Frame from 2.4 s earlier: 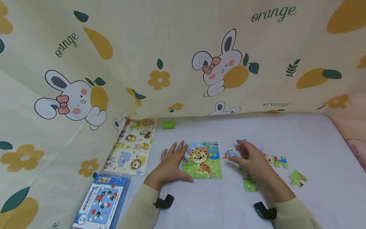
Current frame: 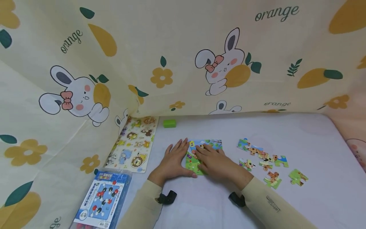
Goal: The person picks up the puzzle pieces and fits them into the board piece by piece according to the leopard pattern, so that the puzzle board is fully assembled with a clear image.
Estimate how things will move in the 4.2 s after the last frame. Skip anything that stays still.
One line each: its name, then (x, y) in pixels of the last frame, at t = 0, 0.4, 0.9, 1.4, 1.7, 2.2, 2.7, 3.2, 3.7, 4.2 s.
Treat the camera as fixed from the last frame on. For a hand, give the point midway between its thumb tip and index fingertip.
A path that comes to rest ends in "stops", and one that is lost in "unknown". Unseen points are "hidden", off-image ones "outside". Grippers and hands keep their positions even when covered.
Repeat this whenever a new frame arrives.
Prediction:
puzzle piece with leopard forehead: (256, 151) (256, 151) (256, 151) (256, 151) (256, 151) (256, 149) (246, 143) (224, 149) (208, 148) (203, 147)
right hand: (200, 158) (198, 155) (217, 144) (258, 129) (261, 133) (257, 148) (250, 140) (233, 143) (219, 146) (212, 144)

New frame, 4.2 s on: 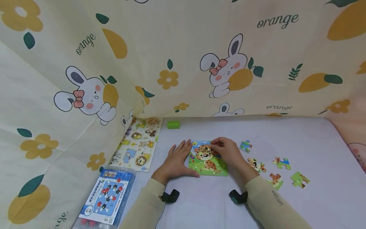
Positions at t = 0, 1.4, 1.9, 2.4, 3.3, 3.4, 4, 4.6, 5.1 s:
blue corner puzzle piece with branch: (246, 146) (246, 146) (246, 146) (246, 146) (248, 148) (248, 147) (246, 149) (230, 148) (221, 147)
right hand: (214, 145) (221, 144) (251, 130) (262, 130) (248, 147) (249, 145) (248, 140) (235, 143) (226, 144)

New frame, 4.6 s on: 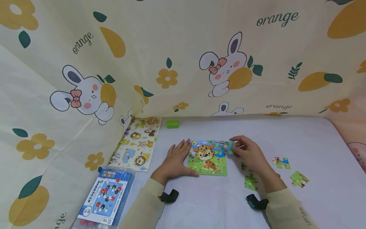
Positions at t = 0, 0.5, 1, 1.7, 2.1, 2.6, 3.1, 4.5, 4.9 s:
blue corner puzzle piece with branch: (229, 148) (221, 147) stops
puzzle piece with leopard face: (254, 164) (254, 164) (254, 164) (254, 164) (254, 164) (254, 164) (254, 164) (255, 162) (244, 162)
right hand: (235, 143) (225, 143) (223, 143) (217, 153) (216, 156) (226, 147) (258, 140) (258, 157) (247, 159)

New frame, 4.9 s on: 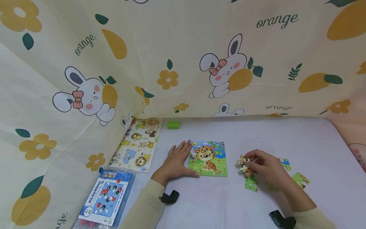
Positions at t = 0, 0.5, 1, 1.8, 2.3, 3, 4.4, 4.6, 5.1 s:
puzzle piece with leopard face: (244, 163) (226, 160) (212, 158) (207, 157) stops
right hand: (247, 160) (231, 159) (218, 158) (210, 154) (211, 159) (207, 165) (263, 148) (260, 155) (254, 167)

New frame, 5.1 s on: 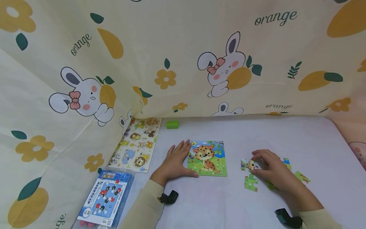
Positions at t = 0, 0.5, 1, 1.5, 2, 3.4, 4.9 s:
green puzzle piece with leopard cheek: (249, 165) (242, 164) (224, 167) (207, 160) (201, 158) (198, 158) (196, 157)
right hand: (254, 166) (248, 161) (232, 163) (215, 161) (207, 159) (208, 154) (234, 154)

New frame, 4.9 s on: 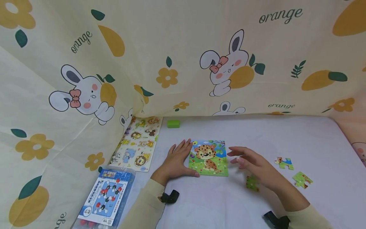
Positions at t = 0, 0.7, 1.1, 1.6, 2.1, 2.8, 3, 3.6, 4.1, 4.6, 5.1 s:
blue and green edge puzzle piece: (285, 163) (285, 163) (285, 163) (285, 162) (279, 162) (248, 161) (239, 161) (220, 158) stops
right hand: (236, 154) (300, 147) (298, 152) (286, 162) (284, 157) (255, 158) (246, 158) (228, 154) (225, 152) (227, 154) (250, 158)

